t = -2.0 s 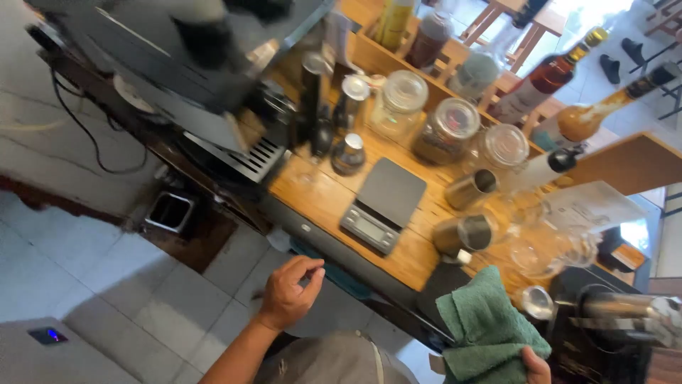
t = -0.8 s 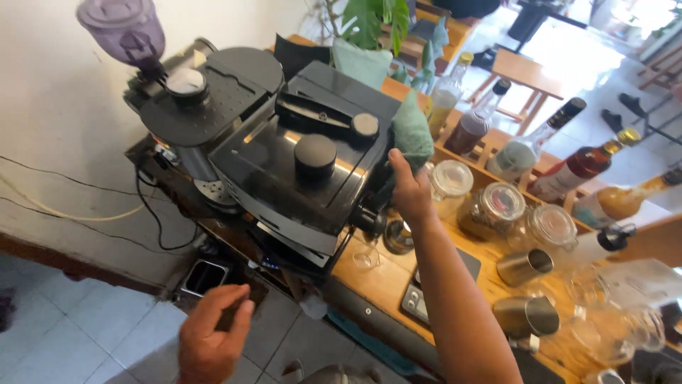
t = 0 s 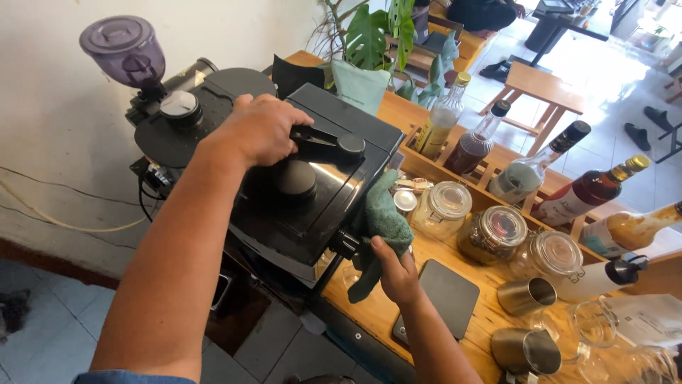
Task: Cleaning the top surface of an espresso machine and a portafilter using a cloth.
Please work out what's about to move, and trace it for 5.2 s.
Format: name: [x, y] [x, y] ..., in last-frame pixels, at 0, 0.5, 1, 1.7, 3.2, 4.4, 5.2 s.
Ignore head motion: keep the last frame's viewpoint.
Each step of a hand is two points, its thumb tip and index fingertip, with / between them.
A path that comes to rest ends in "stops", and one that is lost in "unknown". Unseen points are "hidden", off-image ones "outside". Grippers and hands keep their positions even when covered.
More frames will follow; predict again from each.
green cleaning cloth: [384, 224] [387, 228] [388, 153] [370, 157] [377, 176] [351, 152] [221, 211]
black plastic coffee scoop: [320, 138] [273, 64] [248, 70] [158, 177] [253, 104] [182, 100] [137, 118]
round black coffee tamper with a steel base: [296, 181] [296, 181] [296, 181] [296, 181] [277, 172] [217, 154] [179, 185]
left hand: [290, 147]/[304, 126] [270, 89]/[288, 93] [240, 101]/[261, 103] [160, 213]/[179, 192] [288, 195]/[270, 163] [210, 162]/[224, 170] [161, 195]/[192, 174]
right hand: [380, 250]/[371, 238] [376, 249]/[365, 235] [377, 159]/[382, 152] [364, 179]/[367, 166] [376, 188]/[379, 193] [328, 178]/[334, 157] [223, 247]/[211, 231]

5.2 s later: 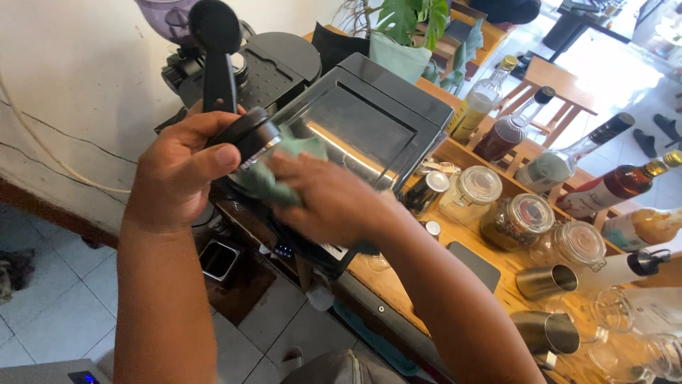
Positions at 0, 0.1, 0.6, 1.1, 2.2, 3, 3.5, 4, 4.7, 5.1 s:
green cleaning cloth: [275, 173] [270, 204] [414, 306] [500, 131] [371, 184] [382, 183] [418, 153] [344, 179] [410, 132] [370, 120]
black plastic coffee scoop: [217, 64] [211, 62] [192, 139] [250, 211] [252, 243] [229, 251] [219, 254] [213, 265] [179, 291] [160, 308]
round black coffee tamper with a steel base: [250, 139] [241, 132] [207, 212] [271, 285] [277, 315] [253, 312] [246, 313] [244, 322] [221, 344] [207, 359]
left hand: [232, 148]/[253, 131] [224, 147]/[245, 126] [184, 234]/[224, 197] [260, 309]/[285, 261] [273, 336]/[291, 291] [251, 325]/[261, 288] [243, 327]/[253, 289] [241, 337]/[248, 297] [222, 355]/[225, 319] [205, 355]/[208, 335]
right hand: [278, 209]/[262, 192] [283, 250]/[272, 240] [458, 308]/[446, 286] [500, 142]/[498, 135] [380, 233]/[373, 189] [381, 231]/[379, 190] [421, 152]/[428, 123] [347, 235]/[337, 187] [381, 102]/[395, 86] [333, 72]/[345, 51]

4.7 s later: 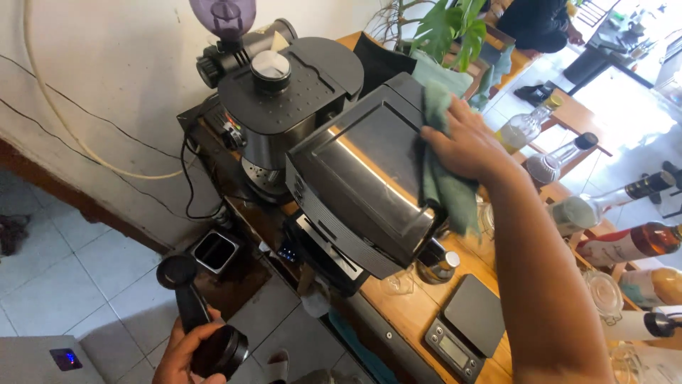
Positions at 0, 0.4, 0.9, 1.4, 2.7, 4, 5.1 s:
green cleaning cloth: [445, 160] [404, 140] [377, 177] [304, 173] [485, 334] [417, 275] [398, 280]
black plastic coffee scoop: [186, 293] [160, 305] [182, 290] [207, 278] [206, 248] [202, 257] [221, 267]
round black coffee tamper with a steel base: [221, 352] [201, 361] [217, 344] [234, 336] [222, 309] [222, 317] [234, 333]
left hand: [225, 368]/[228, 326] [202, 359]/[206, 338] [221, 362]/[223, 322] [237, 357]/[242, 313] [221, 305]/[230, 297] [220, 300]/[224, 290] [234, 344]/[241, 313]
right hand: [422, 126]/[436, 110] [376, 88]/[388, 66] [325, 135]/[332, 101] [304, 230]/[287, 187] [520, 338]/[502, 303] [430, 262]/[422, 234] [374, 322]/[375, 304]

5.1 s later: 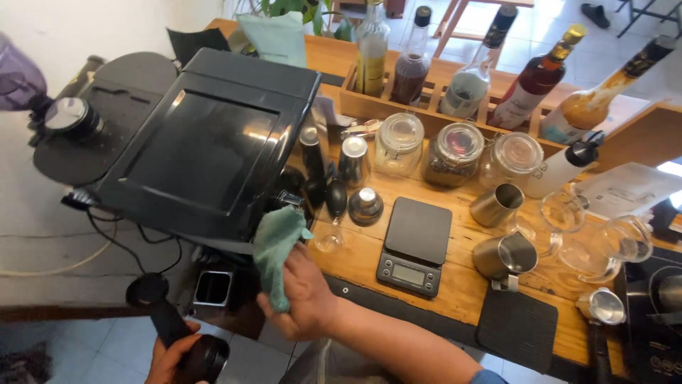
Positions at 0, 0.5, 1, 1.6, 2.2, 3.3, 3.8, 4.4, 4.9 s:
green cleaning cloth: [277, 247] [327, 248] [290, 191] [316, 151] [324, 184] [321, 175] [297, 116] [262, 117] [226, 73]
black plastic coffee scoop: [161, 310] [159, 317] [157, 328] [152, 332] [160, 325] [158, 324] [160, 325] [150, 334] [146, 346]
round black coffee tamper with a steel base: [204, 359] [204, 366] [203, 375] [199, 378] [203, 373] [202, 370] [204, 371] [198, 376] outside
left hand: [204, 370]/[206, 339] outside/[207, 344] outside/[205, 354] outside/[201, 357] outside/[207, 353] outside/[203, 349] [206, 383]/[208, 349] outside/[201, 354] outside/[195, 361]
right hand: [263, 296]/[265, 280] [341, 232]/[324, 233] [290, 244]/[272, 223] [310, 159]/[310, 166] [318, 204]/[315, 197] [333, 148]/[317, 145] [291, 170]/[300, 123] [280, 169]/[264, 129] [221, 98]/[222, 64]

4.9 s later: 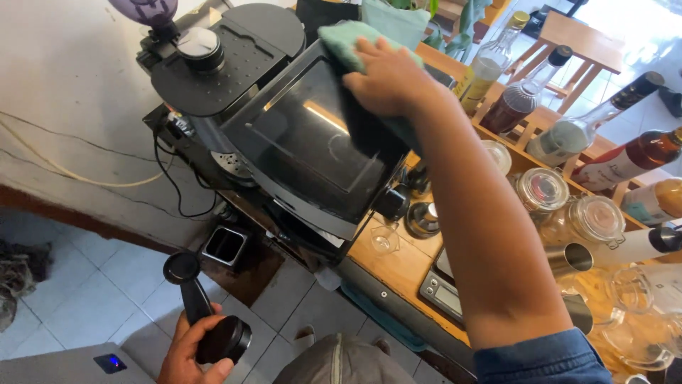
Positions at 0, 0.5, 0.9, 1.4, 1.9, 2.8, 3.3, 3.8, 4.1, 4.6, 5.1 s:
green cleaning cloth: [357, 53] [255, 117] [317, 183] [429, 311] [415, 252] [259, 163] [246, 155] [338, 226] [351, 233] [414, 159] [355, 215]
black plastic coffee scoop: [191, 288] [189, 291] [197, 285] [202, 281] [202, 281] [160, 314] [144, 326] [174, 305] [185, 297] [190, 295] [191, 289]
round black coffee tamper with a steel base: [225, 340] [224, 342] [229, 337] [233, 334] [233, 332] [198, 361] [186, 372] [208, 354] [217, 348] [221, 347] [221, 342]
left hand: [229, 355]/[228, 318] [227, 358]/[226, 319] [235, 353]/[233, 317] [237, 351]/[237, 313] [240, 349]/[237, 315] [200, 378]/[204, 340] outside/[191, 347] [213, 369]/[212, 331] [222, 364]/[222, 325] [225, 362]/[227, 325] [224, 358]/[228, 320]
right hand: [347, 76]/[353, 43] [238, 163]/[219, 128] [350, 247]/[318, 209] [476, 294]/[468, 291] [382, 291]/[386, 274] [272, 209]/[258, 176] [274, 221]/[260, 190] [351, 248]/[315, 229] [358, 264]/[347, 234] [426, 143]/[416, 100] [369, 247]/[349, 219]

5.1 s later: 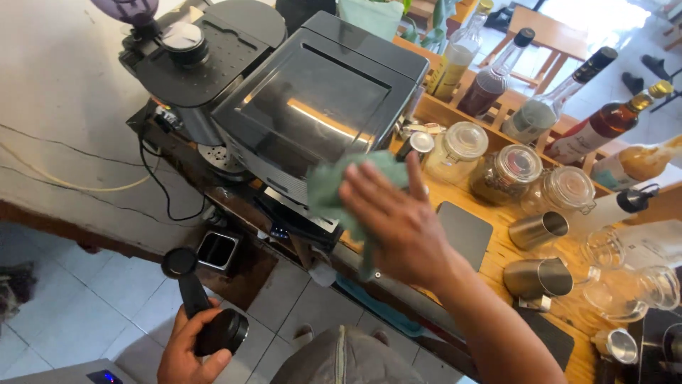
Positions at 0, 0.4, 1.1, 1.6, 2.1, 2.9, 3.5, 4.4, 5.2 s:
green cleaning cloth: [346, 192] [377, 313] [391, 63] [341, 57] [272, 88] [457, 151] [530, 80] [312, 144] [282, 80]
black plastic coffee scoop: [189, 284] [193, 279] [194, 282] [187, 286] [182, 288] [147, 304] [157, 300] [166, 289] [152, 309]
round black coffee tamper with a steel base: [222, 333] [225, 329] [229, 331] [224, 330] [218, 333] [191, 346] [199, 342] [205, 333] [194, 349]
left hand: [226, 347]/[227, 312] [230, 342]/[230, 309] [232, 346]/[231, 311] [227, 343]/[226, 311] [223, 345]/[219, 315] [194, 364]/[190, 329] [202, 360]/[199, 326] [209, 346]/[205, 314] [198, 362]/[195, 331]
right hand: [361, 223]/[340, 195] [400, 285]/[390, 277] [376, 93]/[377, 73] [324, 100]/[317, 65] [253, 141]/[242, 117] [503, 148]/[487, 90] [536, 91]/[532, 69] [338, 185]/[328, 160] [262, 115]/[253, 89]

